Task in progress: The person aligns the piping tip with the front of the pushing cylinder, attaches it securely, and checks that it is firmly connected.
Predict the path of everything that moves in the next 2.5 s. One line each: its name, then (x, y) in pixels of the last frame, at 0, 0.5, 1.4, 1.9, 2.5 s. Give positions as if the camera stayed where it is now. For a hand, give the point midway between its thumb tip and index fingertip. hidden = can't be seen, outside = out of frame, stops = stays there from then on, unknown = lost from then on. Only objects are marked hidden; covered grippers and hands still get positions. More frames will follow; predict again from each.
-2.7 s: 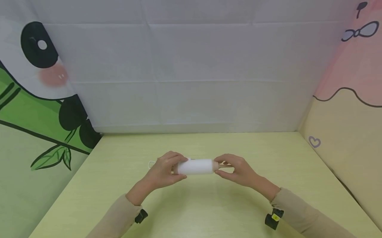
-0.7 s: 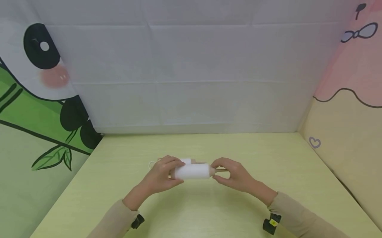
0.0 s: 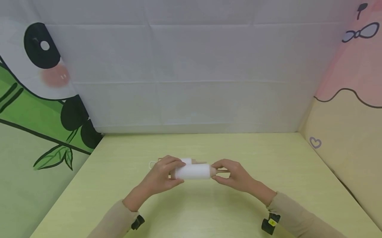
white piping syringe cylinder: (192, 171) (193, 172) (178, 182) (174, 188) (177, 193)
beige piping tip with collar: (215, 171) (216, 171) (201, 180) (196, 186) (199, 193)
left hand: (179, 173) (180, 174) (166, 182) (162, 188) (165, 194)
right hand: (207, 174) (208, 173) (216, 172) (221, 173) (220, 174)

